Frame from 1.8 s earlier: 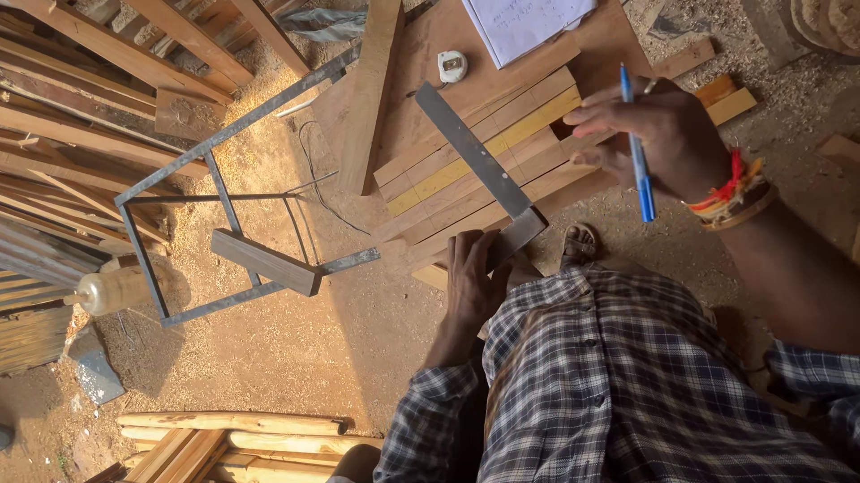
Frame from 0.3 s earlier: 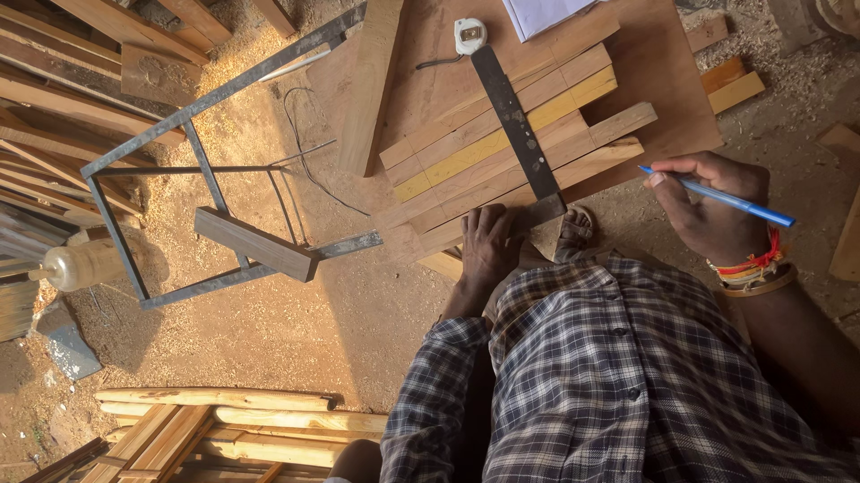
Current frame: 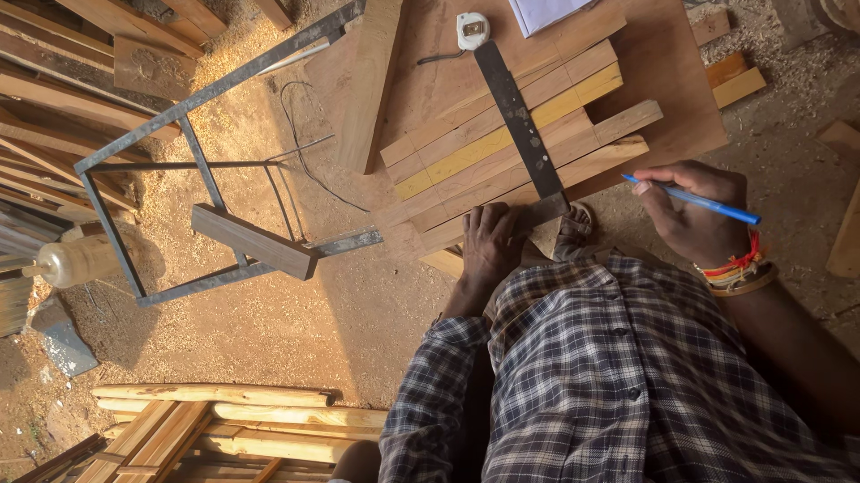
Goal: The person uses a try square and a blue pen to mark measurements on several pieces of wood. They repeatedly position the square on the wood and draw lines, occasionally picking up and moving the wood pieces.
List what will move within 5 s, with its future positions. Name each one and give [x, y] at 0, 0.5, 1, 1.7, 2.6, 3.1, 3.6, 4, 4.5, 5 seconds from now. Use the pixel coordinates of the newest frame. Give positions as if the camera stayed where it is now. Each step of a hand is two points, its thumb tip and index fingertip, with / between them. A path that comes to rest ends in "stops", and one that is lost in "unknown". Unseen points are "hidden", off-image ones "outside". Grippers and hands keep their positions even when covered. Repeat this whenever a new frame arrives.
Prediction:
black try square: [525, 137] [524, 135] [522, 132] [525, 130] [561, 120] [571, 116] stops
blue pen: [693, 199] [604, 186] [590, 187] [594, 182] [697, 209] [698, 207] [663, 178] [648, 173] [652, 169] [658, 178]
left hand: [529, 233]/[520, 206] [532, 233]/[522, 207] [533, 232]/[522, 206] [533, 234]/[525, 207] [563, 219]/[555, 195] [574, 213]/[564, 189] stops
right hand: [643, 180]/[643, 170] [582, 177]/[574, 162] [566, 176]/[561, 163] [573, 175]/[566, 159] [666, 187]/[663, 174] [670, 188]/[665, 170] [640, 169]/[636, 153] [628, 167]/[622, 153] [630, 164]/[624, 151] [637, 169]/[633, 157]

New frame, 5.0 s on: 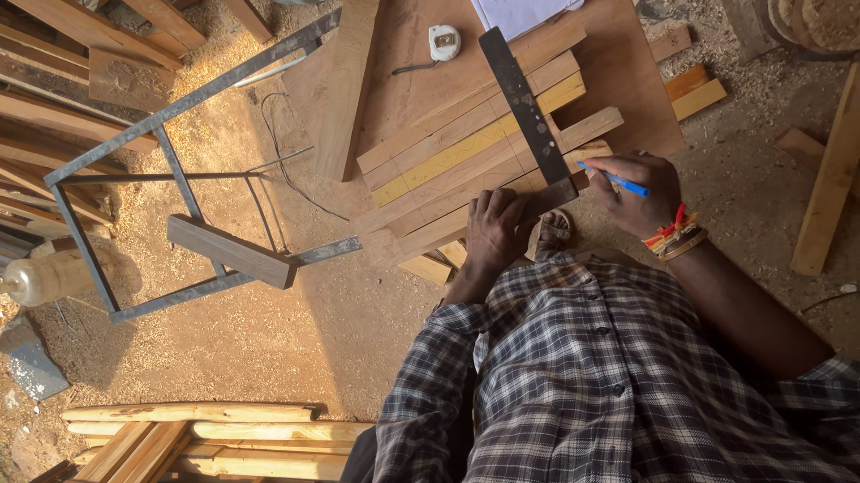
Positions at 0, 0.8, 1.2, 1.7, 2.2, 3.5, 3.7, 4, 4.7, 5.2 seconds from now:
black try square: [529, 121] [508, 113] [448, 166] [458, 182] [449, 178] [449, 177] [449, 177] [448, 178] [447, 176] [450, 161]
blue pen: [614, 180] [633, 161] [527, 219] [541, 242] [540, 236] [543, 228] [545, 227] [545, 226] [544, 223] [443, 210]
left hand: [537, 218]/[529, 193] [529, 201]/[508, 177] [504, 222]/[503, 220] [506, 241]/[506, 235] [503, 230]/[511, 224] [497, 234]/[509, 227] [496, 234]/[509, 227] [495, 233]/[510, 228] [494, 234]/[509, 228] [498, 231]/[515, 226]
right hand: [594, 171]/[590, 160] [604, 157]/[602, 137] [517, 246]/[500, 213] [529, 256]/[514, 239] [524, 251]/[513, 236] [527, 248]/[522, 235] [527, 247]/[526, 234] [529, 246]/[528, 237] [525, 239]/[524, 228] [436, 236]/[441, 230]

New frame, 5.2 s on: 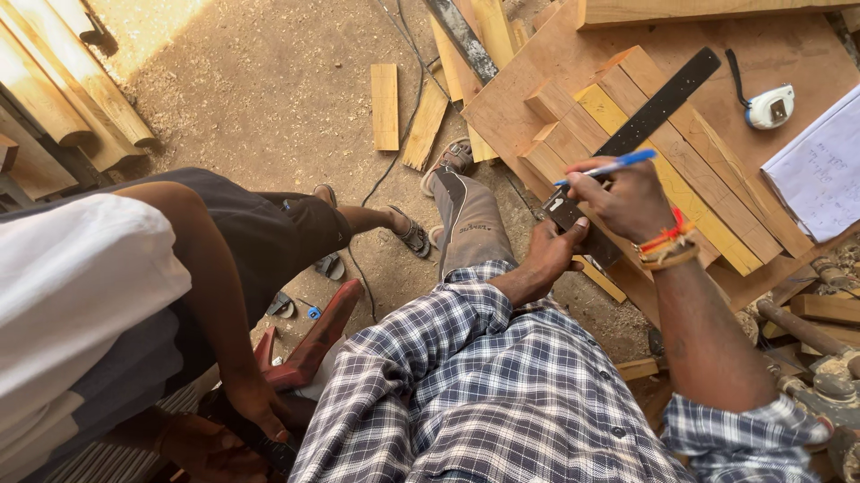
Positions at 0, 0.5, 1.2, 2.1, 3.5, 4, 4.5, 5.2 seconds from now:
black try square: [632, 134] [640, 126] [625, 188] [668, 298] [724, 353] [697, 337] [732, 350] [839, 260]
blue pen: [609, 168] [597, 152] [652, 202] [682, 326] [719, 393] [687, 381] [731, 389] outside
light wooden plank with rough end: [611, 235] [611, 235] [611, 235] [646, 242] [621, 231] [628, 245] [672, 162] [647, 169]
left hand: [582, 222]/[587, 231] [584, 221]/[585, 227] [583, 237]/[575, 237] [584, 150]/[603, 133] [601, 235]/[618, 219] [597, 245]/[625, 233] [644, 199]/[682, 160] [775, 286]/[773, 250]
right hand: [575, 177]/[572, 174] [570, 167]/[575, 165] [623, 217]/[639, 177] [654, 306]/[683, 303] [708, 370]/[719, 378] [687, 362]/[659, 355] [717, 361]/[730, 366] [822, 264]/outside

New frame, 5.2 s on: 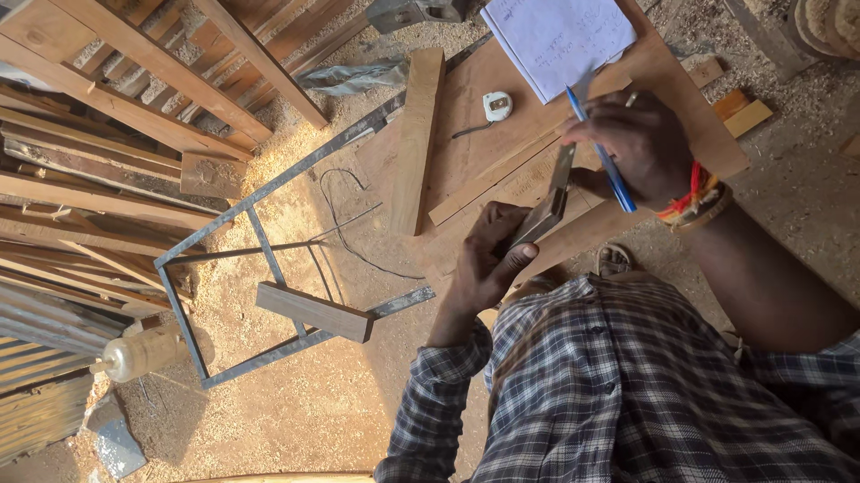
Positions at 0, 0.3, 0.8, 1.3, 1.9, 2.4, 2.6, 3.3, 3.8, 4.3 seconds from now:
black try square: [559, 181] [512, 176] [515, 169] [510, 167] [514, 160] [520, 149] [510, 152] [438, 208] [419, 214] [415, 211]
blue pen: [601, 150] [673, 172] [730, 202] [705, 193] [595, 194] [594, 184] [635, 218] [516, 236] [502, 226] [502, 221]
left hand: [534, 255]/[532, 221] [536, 251]/[521, 226] [544, 243]/[528, 224] [541, 242]/[523, 221] [540, 239]/[529, 217] [546, 234]/[535, 215] [533, 239]/[519, 219] [486, 243]/[501, 240] [459, 242]/[471, 232] [456, 240]/[467, 231]
right hand: [569, 183]/[583, 146] [622, 175]/[634, 151] [680, 196]/[690, 185] [663, 178]/[655, 173] [574, 197]/[570, 194] [567, 179]/[564, 177] [600, 212]/[595, 205] [519, 261]/[490, 241] [502, 251]/[480, 238] [502, 247]/[483, 234]

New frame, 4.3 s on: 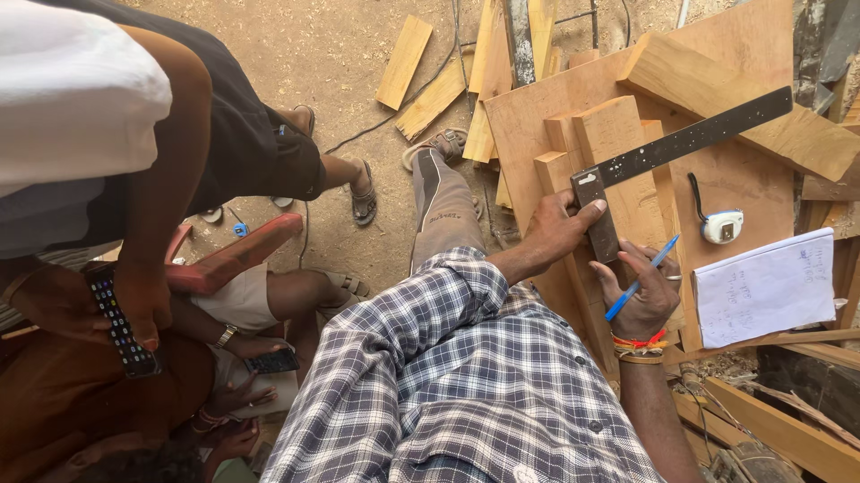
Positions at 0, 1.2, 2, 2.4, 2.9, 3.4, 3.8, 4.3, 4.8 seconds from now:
black try square: [652, 156] [657, 157] [656, 154] [652, 157] [646, 163] [668, 193] [642, 346] [581, 374] [615, 357]
blue pen: [641, 279] [654, 280] [724, 206] [731, 127] [709, 129] [745, 188] [654, 365] [582, 394] [622, 372]
light wooden plank with rough end: [636, 212] [636, 212] [636, 212] [636, 212] [636, 212] [636, 212] [633, 234] [672, 262] [713, 261]
left hand: [600, 205]/[595, 207] [607, 208]/[604, 208] [607, 206]/[598, 209] [607, 206]/[599, 208] [606, 209]/[599, 210] [625, 231]/[614, 222] [670, 286]/[678, 258] [680, 320]/[773, 327] [611, 173]/[682, 143]
right hand: [594, 265]/[622, 253] [604, 266]/[633, 257] [704, 183]/[682, 176] [687, 124]/[683, 134] [666, 127]/[665, 134] [692, 199]/[715, 166] [642, 341]/[652, 347] [584, 367]/[594, 380] [610, 354]/[630, 361]

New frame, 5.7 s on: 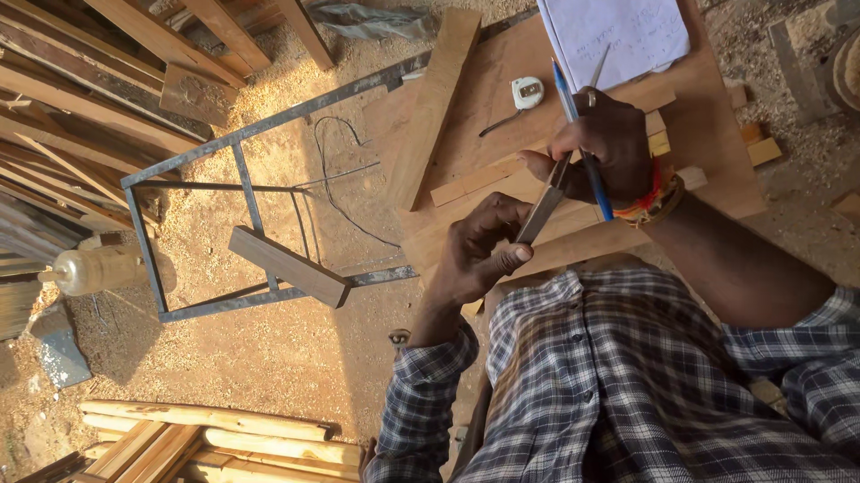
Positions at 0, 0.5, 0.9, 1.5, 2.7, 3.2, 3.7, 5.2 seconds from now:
black try square: [558, 174] [511, 148] [496, 139] [496, 134] [502, 131] [503, 133] [470, 174] [438, 163]
blue pen: [582, 141] [669, 114] [707, 153] [693, 155] [551, 124] [608, 206] [557, 183] [531, 182]
left hand: [530, 256]/[535, 219] [520, 235]/[506, 206] [513, 224]/[500, 201] [511, 223]/[498, 200] [514, 224]/[506, 201] [513, 227]/[504, 205] [522, 230]/[520, 224] [486, 190]/[500, 186]
right hand: [523, 164]/[560, 156] [611, 144]/[624, 97] [653, 169]/[670, 147] [666, 149]/[651, 129] [538, 138]/[544, 145] [582, 206]/[586, 205] [542, 217]/[532, 180] [524, 212]/[502, 191]

